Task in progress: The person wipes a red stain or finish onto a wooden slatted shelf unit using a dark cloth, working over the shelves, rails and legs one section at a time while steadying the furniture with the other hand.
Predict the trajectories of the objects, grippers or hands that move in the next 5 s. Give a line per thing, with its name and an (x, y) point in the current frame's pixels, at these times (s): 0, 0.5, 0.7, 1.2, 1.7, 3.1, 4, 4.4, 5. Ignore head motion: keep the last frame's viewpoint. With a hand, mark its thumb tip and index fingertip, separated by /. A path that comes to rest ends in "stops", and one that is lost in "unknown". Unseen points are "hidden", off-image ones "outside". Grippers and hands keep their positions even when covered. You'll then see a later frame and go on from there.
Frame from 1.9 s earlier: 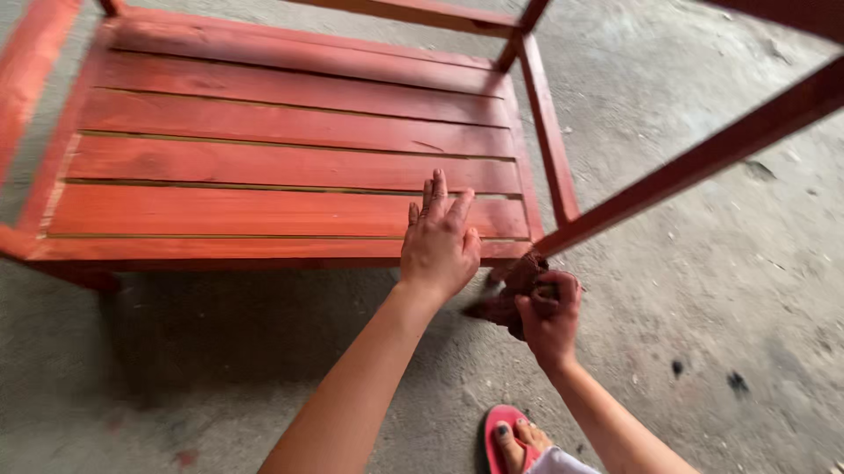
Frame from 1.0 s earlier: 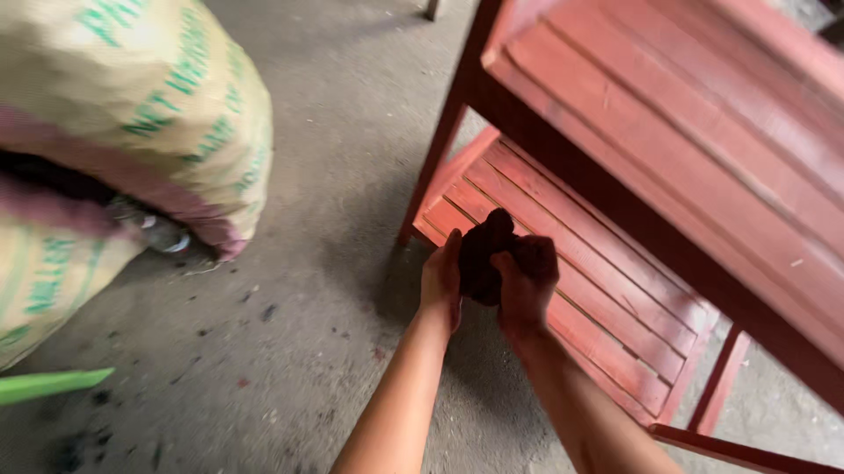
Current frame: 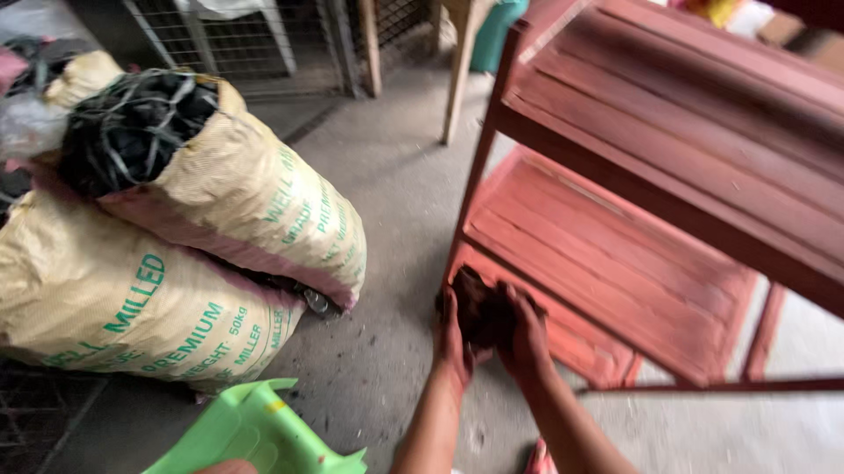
dark brown staining cloth: (484, 312) (474, 284) (471, 279) (458, 276) (450, 267) (470, 274) (474, 271) (458, 279) (461, 278)
left hand: (444, 290)/(454, 291) (419, 263)/(441, 249) (413, 259)/(437, 249) (428, 272)/(436, 275) (427, 261)/(430, 270) (472, 272)/(468, 271) (472, 272)/(469, 272) (455, 278)/(447, 279) (462, 286)/(453, 287)
right hand: (514, 290)/(501, 278) (555, 292)/(541, 293) (532, 298)/(527, 287) (473, 246)/(470, 246) (466, 236)/(457, 235) (484, 266)/(480, 258) (482, 261)/(480, 254) (471, 267)/(470, 263) (478, 271)/(479, 249)

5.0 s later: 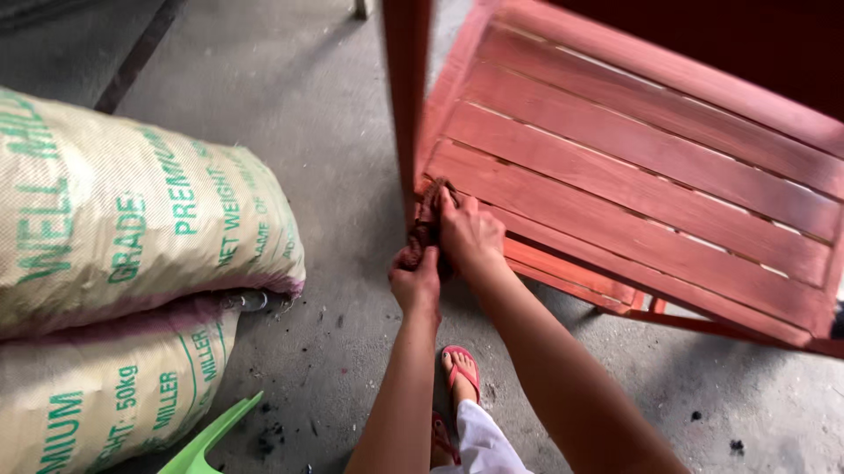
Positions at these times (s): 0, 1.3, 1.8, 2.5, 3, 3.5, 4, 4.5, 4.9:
dark brown staining cloth: (427, 230) (672, 370) (687, 351) (665, 373) outside outside outside outside outside
left hand: (431, 243)/(419, 244) (674, 368)/(663, 362) (690, 345)/(676, 339) (662, 355)/(649, 360) outside outside outside outside outside/(831, 271)
right hand: (450, 217)/(445, 180) (695, 375)/(723, 348) (708, 345)/(738, 318) (687, 347)/(664, 336) outside outside outside outside outside

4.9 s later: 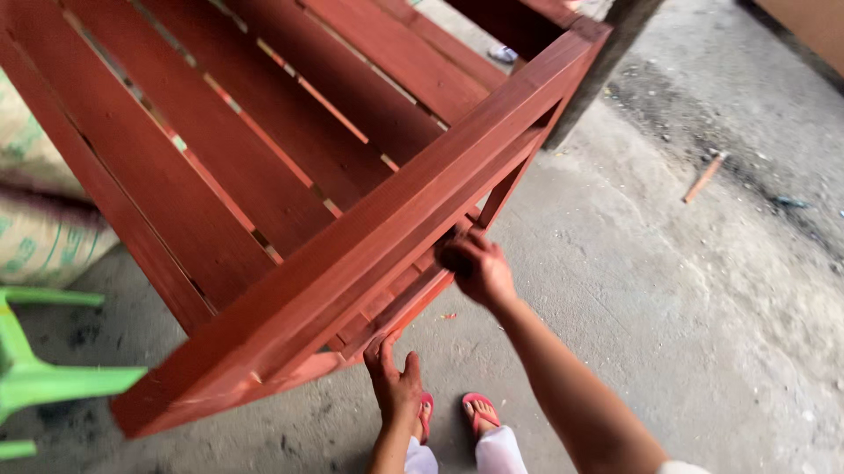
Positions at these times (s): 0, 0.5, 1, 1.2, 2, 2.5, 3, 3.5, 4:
dark brown staining cloth: (456, 254) (427, 270) (351, 339) (425, 270) (348, 333) (346, 331) (343, 330) (337, 358) (276, 326)
left hand: (412, 355)/(398, 334) (392, 375)/(372, 361) (336, 396)/(314, 389) (367, 379)/(344, 371) (330, 424)/(304, 414) (316, 396)/(291, 379) (297, 404)/(275, 387) (294, 386)/(278, 371) (262, 347)/(239, 331)
right hand: (454, 264)/(448, 244) (427, 277)/(418, 267) (364, 352)/(335, 340) (449, 268)/(418, 264) (345, 343)/(336, 317) (350, 340)/(332, 310) (335, 345)/(325, 316) (335, 377)/(330, 336) (267, 346)/(248, 328)

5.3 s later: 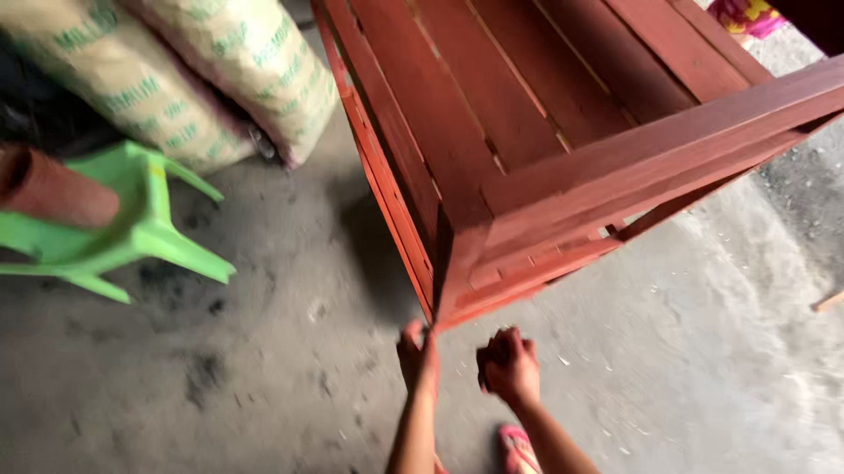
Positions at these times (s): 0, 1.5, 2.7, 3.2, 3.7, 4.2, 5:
dark brown staining cloth: (493, 359) (490, 344) (441, 332) (456, 319) (506, 367) (553, 382) (562, 375)
left hand: (426, 304)/(413, 296) (429, 346)/(418, 333) (390, 377)/(392, 368) (407, 339)/(410, 325) (450, 321)/(465, 305) (502, 334)/(535, 326) (536, 334)/(530, 331)
right hand: (481, 344)/(495, 330) (498, 364)/(473, 344) (452, 313)/(451, 298) (474, 291)/(463, 295) (557, 336)/(502, 316) (602, 385)/(567, 355) (575, 363)/(568, 346)

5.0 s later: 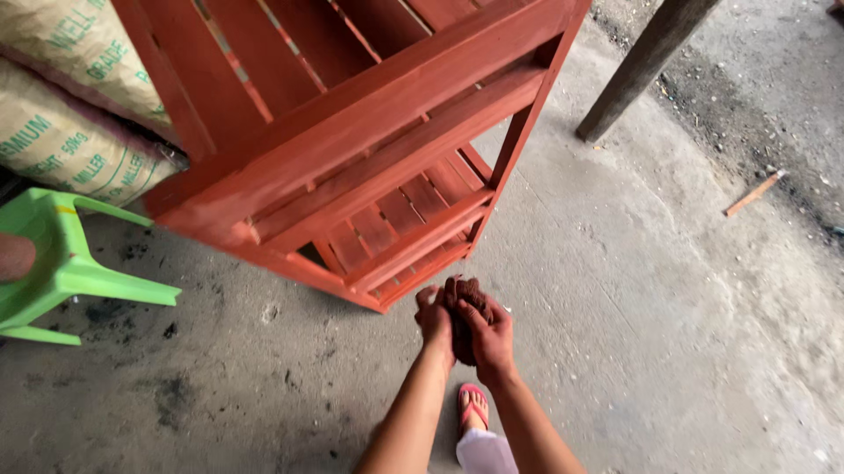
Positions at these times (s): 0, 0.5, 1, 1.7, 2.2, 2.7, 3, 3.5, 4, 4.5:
dark brown staining cloth: (462, 316) (497, 235) (454, 249) (461, 254) (465, 243) (337, 322) (346, 339) (355, 268) (483, 189) (502, 204)
left hand: (439, 285)/(437, 284) (400, 291)/(401, 286) (340, 339)/(334, 332) (348, 337)/(341, 331) (362, 347)/(353, 330) (320, 355)/(307, 340) (299, 361)/(287, 347) (345, 344)/(336, 327) (382, 335)/(374, 319) (373, 337)/(365, 323)
right hand: (461, 302)/(459, 288) (526, 217)/(515, 210) (470, 238)/(473, 236) (487, 241)/(484, 240) (483, 225)/(485, 225) (364, 297)/(368, 294) (364, 314)/(364, 311) (351, 284)/(341, 272) (476, 193)/(478, 185) (521, 184)/(526, 176)

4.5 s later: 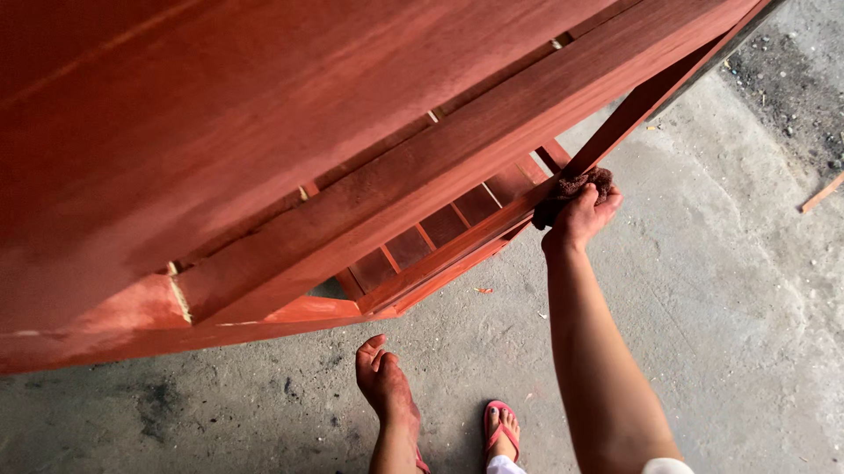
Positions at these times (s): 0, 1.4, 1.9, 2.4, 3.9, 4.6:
dark brown staining cloth: (567, 196) (367, 368) (400, 306) (426, 275) (533, 242) (463, 306)
left hand: (393, 358)/(383, 340) (330, 378)/(322, 360) (355, 383)/(350, 365) (404, 358)/(402, 342) (454, 334)/(455, 319) (430, 342)/(431, 328)
right hand: (596, 171)/(602, 160) (389, 338)/(386, 318) (382, 316)/(385, 303) (427, 299)/(418, 285) (535, 222)/(540, 209) (460, 282)/(461, 269)

